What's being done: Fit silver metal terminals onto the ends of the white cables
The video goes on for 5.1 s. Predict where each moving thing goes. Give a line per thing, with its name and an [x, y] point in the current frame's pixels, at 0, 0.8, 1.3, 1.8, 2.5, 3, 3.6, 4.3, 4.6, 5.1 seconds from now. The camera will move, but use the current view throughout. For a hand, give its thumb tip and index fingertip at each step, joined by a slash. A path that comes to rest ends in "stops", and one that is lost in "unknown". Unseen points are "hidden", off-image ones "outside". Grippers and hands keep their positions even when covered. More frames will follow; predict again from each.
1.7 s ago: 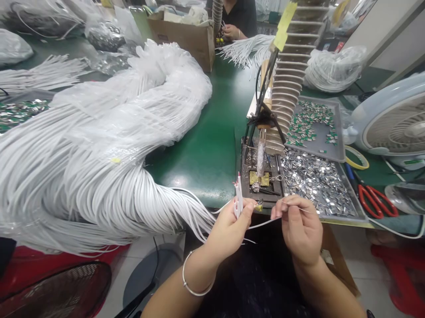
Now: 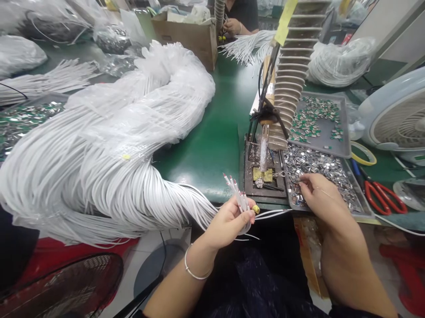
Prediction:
bunch of white cables: [242, 202] [241, 194] [241, 193] [239, 191] [243, 193] [240, 187] [243, 182] stops
thin solder wire: [321, 191] [306, 201] [284, 210] [280, 212] [282, 208] [294, 207] [290, 204] stops
silver metal terminal: hidden [289, 198] [261, 199] [258, 201] [263, 202] [264, 192] [266, 188] [264, 183] stops
left hand: [256, 211]/[254, 208] [256, 198]/[253, 195] [257, 198]/[256, 198] [255, 199]/[253, 199] [258, 202]/[258, 203] [257, 194]/[256, 195] [261, 191]/[259, 189] stops
right hand: [302, 183]/[298, 180] [294, 194]/[291, 200] [269, 203]/[264, 203] [266, 206]/[260, 205] [270, 203]/[263, 200] [282, 205]/[280, 198] [281, 203]/[275, 199] [279, 199]/[273, 194] stops

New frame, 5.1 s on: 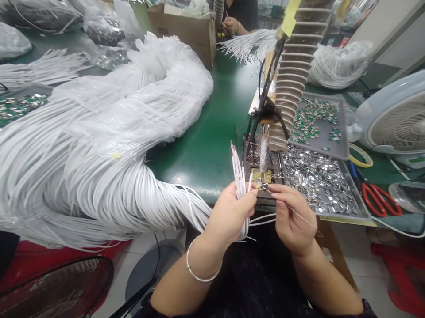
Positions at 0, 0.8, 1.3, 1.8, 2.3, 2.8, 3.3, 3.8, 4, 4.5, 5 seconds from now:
bunch of white cables: [240, 181] [241, 178] [240, 176] [240, 182] [240, 180] [240, 176] [239, 176] [241, 185] [241, 188] [244, 215] [242, 213]
thin solder wire: [290, 206] [286, 200] [286, 201] [287, 207] [286, 205] [286, 201] [286, 201] [288, 210] [290, 213] [332, 234] [402, 250]
silver metal terminal: [264, 186] [263, 182] [262, 181] [263, 187] [262, 185] [262, 181] [262, 181] [262, 191] [264, 194] [281, 240] hidden
left hand: [259, 190]/[257, 188] [258, 186]/[256, 186] [258, 186]/[254, 185] [257, 192]/[256, 191] [260, 188]/[255, 189] [258, 185]/[254, 185] [259, 186]/[255, 185] [258, 194]/[256, 194] [258, 196]/[257, 199] [253, 227]/[258, 233] [240, 218]/[247, 210]
right hand: [278, 203]/[272, 198] [276, 199]/[270, 194] [275, 197]/[269, 192] [276, 202]/[268, 195] [274, 201]/[267, 194] [274, 197]/[266, 191] [275, 199]/[267, 191] [276, 205]/[267, 199] [278, 208]/[268, 202] [314, 227]/[306, 221] [381, 245]/[374, 229]

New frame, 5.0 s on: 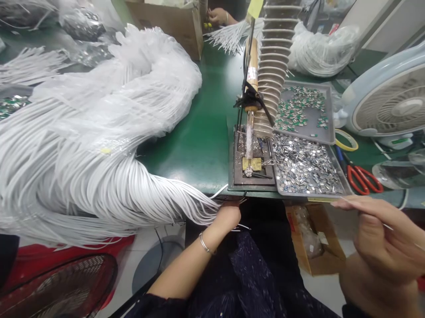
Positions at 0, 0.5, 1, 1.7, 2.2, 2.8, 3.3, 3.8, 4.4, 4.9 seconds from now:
bunch of white cables: [238, 203] [257, 220] [240, 208] [225, 181] [228, 178] [230, 177] [232, 179] [232, 180] [233, 180] [236, 182]
thin solder wire: [372, 217] [331, 234] [300, 244] [305, 173] [298, 169] [292, 184] [273, 192] [273, 193] [273, 195] [277, 192]
silver metal terminal: hidden hidden hidden hidden hidden [269, 176] [254, 182] [254, 184] [254, 188] [257, 187]
left hand: [236, 207]/[242, 200] [255, 226]/[256, 232] [249, 220]/[251, 222] [244, 185]/[237, 192] [246, 182]/[240, 189] [251, 184]/[242, 189] [250, 183]/[247, 188] [250, 185]/[247, 190] [250, 186]/[248, 191] [255, 191]/[252, 197]
right hand: [357, 216]/[348, 201] [325, 232]/[320, 230] [291, 242]/[283, 241] [290, 167]/[284, 165] [284, 167]/[279, 166] [276, 177]/[271, 180] [259, 186]/[255, 187] [259, 187]/[255, 188] [260, 191]/[256, 192] [261, 188]/[258, 188]

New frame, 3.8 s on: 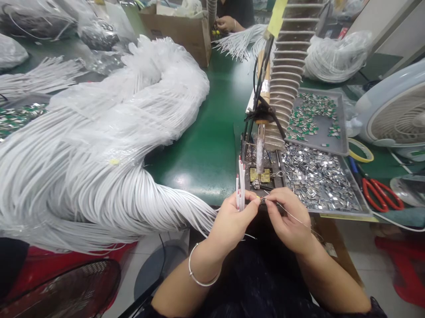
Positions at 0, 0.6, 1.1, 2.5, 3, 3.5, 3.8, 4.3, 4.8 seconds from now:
bunch of white cables: [240, 193] [241, 193] [245, 195] [238, 180] [236, 179] [236, 180] [235, 182] [236, 179] [238, 178]
silver metal terminal: [263, 199] [263, 203] [266, 201] [263, 186] [261, 184] [262, 185] [261, 187] [261, 186] [262, 183]
left hand: [259, 199]/[256, 204] [259, 200]/[256, 205] [265, 206]/[262, 213] [257, 189]/[253, 196] stops
right hand: [269, 202]/[265, 204] [270, 206]/[266, 208] [271, 203]/[267, 203] [278, 201]/[270, 197] [275, 201]/[267, 197] stops

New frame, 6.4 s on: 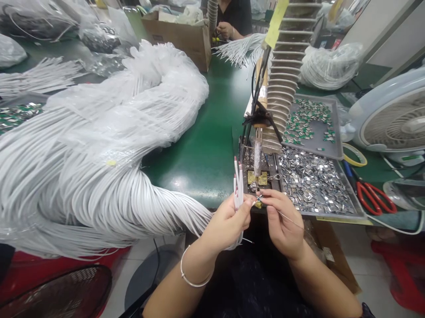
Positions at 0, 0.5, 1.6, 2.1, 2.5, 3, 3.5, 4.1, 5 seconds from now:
bunch of white cables: [238, 192] [232, 198] [230, 193] [235, 194] [238, 194] [240, 194] [237, 193] [242, 197] [241, 191]
thin solder wire: [283, 215] [313, 207] [316, 198] [284, 217] [277, 219] [281, 214] [278, 218] [282, 210] [286, 212]
left hand: [255, 198]/[253, 206] [249, 209]/[245, 211] [245, 200]/[244, 196] [253, 202]/[249, 207] [256, 207]/[254, 211] [255, 206]/[252, 209] [253, 201]/[251, 205] [259, 210]/[256, 215] [256, 203]/[254, 208]
right hand: [269, 208]/[260, 203] [299, 199]/[289, 192] [296, 191]/[293, 191] [267, 207]/[261, 203] [263, 208]/[256, 209] [265, 208]/[261, 209] [264, 213]/[258, 214] [266, 207]/[261, 206] [278, 211]/[271, 208]

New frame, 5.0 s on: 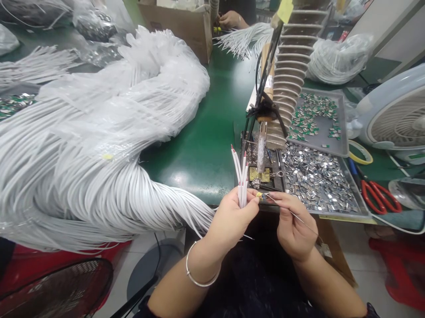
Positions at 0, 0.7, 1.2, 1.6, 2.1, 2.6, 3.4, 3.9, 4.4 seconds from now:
bunch of white cables: [242, 188] [240, 179] [238, 178] [238, 178] [238, 181] [239, 178] [238, 175] [238, 180] [239, 191]
thin solder wire: [290, 210] [287, 204] [287, 203] [285, 203] [285, 206] [285, 203] [284, 201] [284, 206] [304, 214]
silver metal terminal: [265, 196] [263, 185] [262, 183] [262, 182] [261, 186] [262, 183] [261, 180] [261, 185] [262, 203]
left hand: [258, 200]/[256, 205] [258, 189]/[255, 194] [256, 188]/[254, 192] [256, 188]/[255, 194] [255, 190]/[252, 195] [255, 186]/[253, 189] [255, 185]/[253, 186] [254, 188]/[252, 190] [252, 199]/[254, 209]
right hand: [281, 209]/[274, 205] [277, 200]/[270, 196] [276, 200]/[270, 195] [275, 198]/[268, 194] [273, 202]/[268, 198] [274, 199]/[267, 194] [273, 195]/[265, 192] [271, 200]/[264, 196] [297, 207]/[288, 206]

